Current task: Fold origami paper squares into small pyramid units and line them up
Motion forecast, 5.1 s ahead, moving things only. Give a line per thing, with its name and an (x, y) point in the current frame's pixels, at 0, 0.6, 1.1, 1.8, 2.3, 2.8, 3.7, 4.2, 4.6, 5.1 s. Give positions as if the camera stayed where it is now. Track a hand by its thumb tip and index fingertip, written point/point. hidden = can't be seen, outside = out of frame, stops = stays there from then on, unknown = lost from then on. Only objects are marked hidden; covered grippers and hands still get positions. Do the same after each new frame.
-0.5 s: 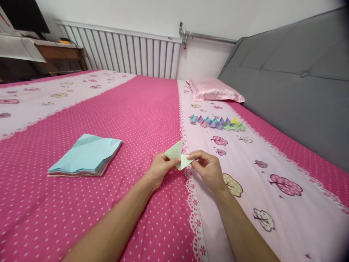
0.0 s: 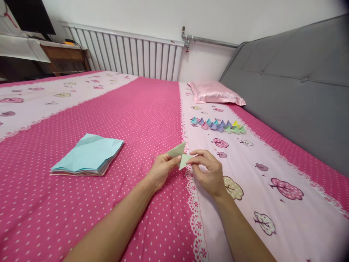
left hand: (184, 157)/(186, 155) (185, 160)/(183, 158) (187, 163)/(188, 158) (186, 160)/(187, 160) (187, 160)/(186, 161) (186, 161)/(182, 160) (182, 156)/(182, 158) (187, 163)/(188, 161) (185, 159)/(185, 160) (179, 151)/(180, 157)
right hand: (195, 162)/(187, 163) (194, 165)/(191, 163) (190, 160)/(189, 160) (193, 157)/(192, 155) (188, 161)/(186, 154) (189, 160)/(187, 155) (190, 159)/(188, 158) (188, 159)/(187, 158) (188, 159)/(187, 156) (185, 163)/(183, 158)

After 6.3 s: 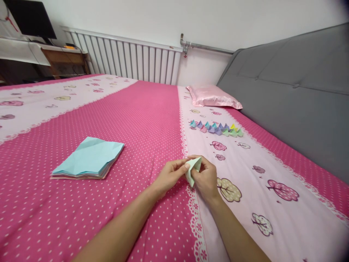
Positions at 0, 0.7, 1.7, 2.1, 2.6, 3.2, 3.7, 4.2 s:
light green origami paper: (193, 168) (188, 167) (180, 162) (187, 164) (189, 164) (190, 166) (185, 170) (178, 160)
left hand: (193, 166)/(198, 162) (188, 173)/(194, 164) (189, 167)/(194, 165) (193, 175)/(195, 177) (193, 170)/(196, 181) (192, 170)/(194, 183) (187, 165)/(187, 175) (177, 157)/(180, 159)
right hand: (189, 165)/(188, 158) (189, 166)/(185, 161) (184, 166)/(179, 153) (184, 167)/(184, 161) (190, 160)/(190, 161) (193, 158)/(193, 166) (189, 161)/(183, 156) (188, 166)/(185, 160)

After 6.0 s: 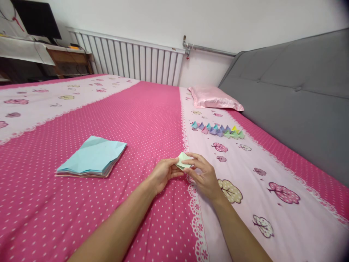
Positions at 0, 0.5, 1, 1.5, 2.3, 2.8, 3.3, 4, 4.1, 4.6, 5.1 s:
light green origami paper: (183, 160) (181, 169) (181, 171) (181, 171) (181, 170) (182, 171) (182, 170) (183, 163) (183, 164) (184, 168) (185, 169)
left hand: (179, 160)/(186, 160) (178, 168)/(179, 172) (175, 174)/(178, 175) (174, 168)/(175, 170) (178, 169)/(176, 169) (173, 171)/(177, 169) (169, 172)/(178, 170) (184, 166)/(183, 167) (184, 167)/(183, 167) (186, 171)/(183, 166) (181, 169)/(186, 167)
right hand: (185, 168)/(182, 162) (186, 172)/(178, 168) (186, 173)/(180, 169) (185, 167)/(185, 168) (183, 169)/(184, 168) (192, 170)/(187, 166) (190, 170)/(182, 159) (185, 164)/(184, 162) (184, 165)/(184, 162) (184, 168)/(183, 165) (191, 164)/(188, 166)

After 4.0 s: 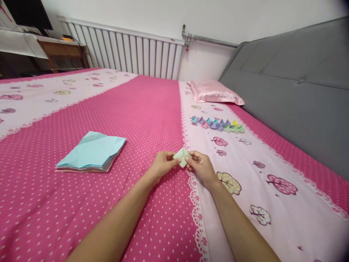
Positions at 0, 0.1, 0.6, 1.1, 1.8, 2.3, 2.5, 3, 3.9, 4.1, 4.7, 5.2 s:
right hand: (185, 158)/(184, 156) (184, 159)/(183, 156) (184, 161)/(183, 159) (190, 158)/(188, 159) (186, 158)/(187, 154) (185, 161)/(185, 160) (186, 161)/(185, 160) (195, 154)/(195, 153) (185, 160)/(183, 159) (186, 159)/(184, 160) (189, 157)/(187, 158) (189, 156)/(189, 155)

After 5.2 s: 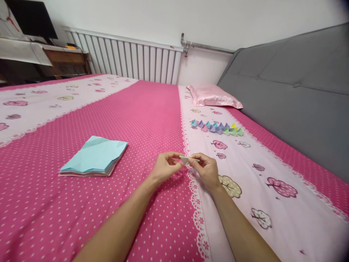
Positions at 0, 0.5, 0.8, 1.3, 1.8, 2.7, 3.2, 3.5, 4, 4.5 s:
left hand: (184, 163)/(185, 160) (183, 158)/(186, 157) (184, 157)/(187, 157) (192, 164)/(193, 160) (188, 161)/(190, 156) (194, 170)/(188, 175) (191, 167)/(188, 169) (187, 167)/(185, 167) (182, 163)/(182, 163) (180, 164)/(182, 164)
right hand: (190, 159)/(189, 159) (187, 162)/(186, 160) (187, 162)/(187, 155) (187, 161)/(186, 159) (187, 161)/(184, 155) (188, 159)/(188, 162) (190, 156)/(186, 158) (188, 159)/(186, 158) (185, 163)/(182, 162) (184, 164)/(181, 163)

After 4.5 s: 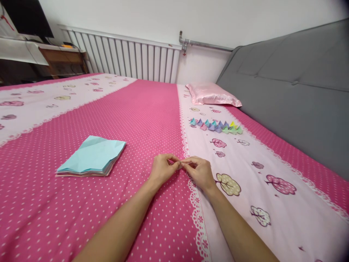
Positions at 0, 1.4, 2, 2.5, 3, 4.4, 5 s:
light green origami paper: (181, 164) (180, 166) (181, 166) (180, 167) (180, 166) (180, 164) (178, 156)
left hand: (179, 163)/(180, 163) (172, 164)/(174, 164) (176, 168)/(177, 170) (174, 169)/(176, 171) (174, 169)/(177, 171) (173, 164)/(177, 165) (186, 156)/(187, 152)

